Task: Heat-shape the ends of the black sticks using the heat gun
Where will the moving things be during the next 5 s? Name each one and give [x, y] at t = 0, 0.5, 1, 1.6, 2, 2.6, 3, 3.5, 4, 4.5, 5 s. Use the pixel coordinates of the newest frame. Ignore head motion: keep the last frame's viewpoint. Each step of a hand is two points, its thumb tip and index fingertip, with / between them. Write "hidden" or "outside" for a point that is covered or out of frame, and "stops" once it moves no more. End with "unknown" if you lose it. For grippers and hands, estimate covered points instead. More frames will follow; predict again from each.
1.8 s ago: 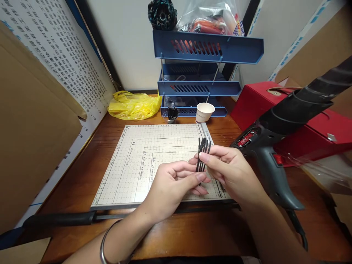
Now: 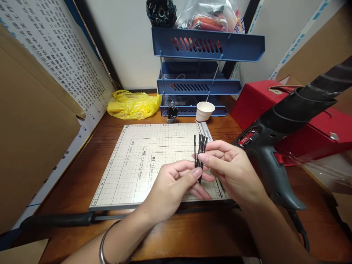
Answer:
bundle of thin black sticks: [200, 157] [201, 158] [200, 158] [205, 163] [210, 167] [209, 171] [209, 170] [207, 165] [207, 165] [206, 165] [201, 161]
left hand: [208, 169]/[212, 173] [211, 171]/[209, 174] [210, 170]/[206, 174] [216, 177]/[212, 185] [219, 185]/[216, 191] [217, 189]/[217, 197] [222, 199]/[220, 197] [219, 182]/[216, 191] [219, 183]/[217, 191] [219, 177]/[215, 189] [212, 174]/[214, 183]
right hand: [197, 159]/[201, 150] [197, 163]/[202, 151] [194, 163]/[197, 150] [194, 175]/[202, 152] [196, 181]/[206, 161] [200, 179]/[205, 158] [200, 180]/[210, 167] [197, 182]/[208, 168] [197, 183]/[208, 168] [196, 178]/[201, 164] [190, 170]/[197, 172]

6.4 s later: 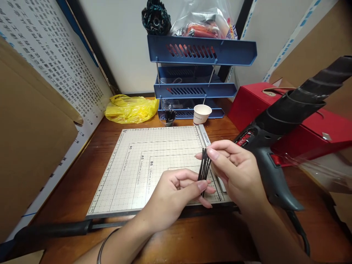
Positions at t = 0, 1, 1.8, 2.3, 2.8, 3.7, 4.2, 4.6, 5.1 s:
bundle of thin black sticks: [203, 171] [197, 159] [201, 105] hidden hidden hidden hidden hidden hidden
bundle of thin black sticks: hidden hidden hidden hidden hidden hidden [171, 115] [172, 117] [171, 106]
left hand: [213, 182]/[209, 189] [204, 172]/[208, 179] [193, 103]/[197, 106] [199, 111]/[200, 111] [194, 105]/[192, 107] [170, 123]/[169, 122] [169, 116]/[168, 117] [168, 117]/[168, 121] [162, 104]/[163, 105]
right hand: [206, 148]/[205, 152] [187, 165]/[190, 166] [249, 128]/[235, 126] [258, 126]/[246, 129] [252, 128]/[240, 130] [229, 129]/[223, 134] stops

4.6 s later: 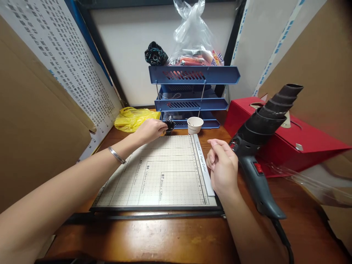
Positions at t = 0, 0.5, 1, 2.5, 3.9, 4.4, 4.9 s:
bundle of thin black sticks: [169, 128] [164, 119] [189, 160] [191, 169] [185, 169] stops
single thin black stick: hidden hidden hidden hidden [191, 149] [160, 119] [171, 122]
left hand: [166, 128]/[166, 131] [157, 117]/[158, 118] [181, 155]/[183, 157] [188, 166]/[189, 170] [184, 152]/[185, 154] [154, 118]/[156, 119] [169, 122]/[171, 120]
right hand: [211, 140]/[209, 142] [210, 139]/[210, 142] [216, 139]/[214, 140] [210, 140]/[209, 143] [201, 142]/[201, 147] [205, 139]/[205, 143] [202, 141]/[203, 145]

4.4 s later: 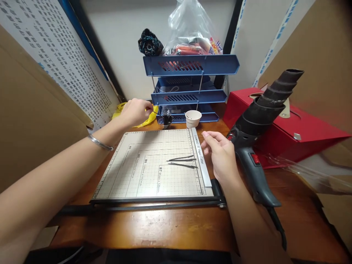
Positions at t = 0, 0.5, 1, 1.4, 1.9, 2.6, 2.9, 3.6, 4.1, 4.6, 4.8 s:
single thin black stick: [157, 112] [169, 115] hidden hidden hidden hidden hidden hidden hidden hidden hidden
left hand: [151, 112]/[153, 112] [166, 116]/[168, 113] [184, 162]/[186, 154] [185, 163]/[184, 160] [194, 177]/[188, 161] [202, 185]/[192, 163] [206, 187]/[195, 163] [209, 191]/[194, 162] [209, 191]/[196, 165] [175, 171]/[174, 161] [177, 169]/[176, 164]
right hand: [202, 131]/[203, 135] [199, 133]/[200, 137] [198, 151]/[195, 151] [198, 157]/[197, 160] [201, 151]/[201, 153] [200, 151]/[199, 153] [200, 151]/[199, 152] [200, 152]/[199, 152] [199, 153]/[198, 154] [193, 167]/[190, 161] [192, 168]/[190, 163]

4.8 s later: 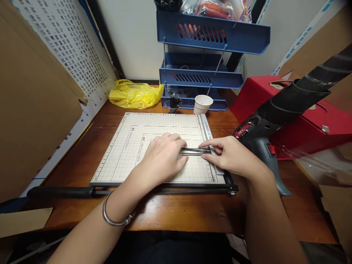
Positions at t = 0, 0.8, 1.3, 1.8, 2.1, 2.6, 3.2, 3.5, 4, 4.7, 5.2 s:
left hand: [186, 155]/[184, 150] [188, 152]/[186, 153] [206, 175]/[194, 149] [202, 172]/[192, 148] [199, 171]/[195, 152] [192, 168]/[190, 149] [184, 151]/[184, 153] [184, 153]/[183, 151] [192, 169]/[188, 152] [196, 172]/[185, 151] [196, 169]/[186, 149]
right hand: [203, 155]/[199, 150] [204, 153]/[200, 153] [204, 152]/[199, 151] [205, 148]/[202, 147] [184, 180]/[191, 151] [181, 177]/[192, 151] [184, 171]/[192, 151] [185, 168]/[191, 151] [194, 167]/[190, 151] [187, 165]/[188, 151] [188, 166]/[188, 151]

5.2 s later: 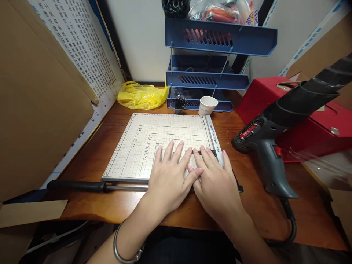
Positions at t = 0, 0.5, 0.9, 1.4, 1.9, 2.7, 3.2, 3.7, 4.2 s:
left hand: [201, 168]/[191, 149] [200, 169]/[191, 149] [182, 158]/[181, 146] [196, 166]/[186, 148] [201, 168]/[187, 148] [205, 178]/[190, 151] [205, 180]/[189, 152] [201, 173]/[187, 146] [205, 175]/[189, 145]

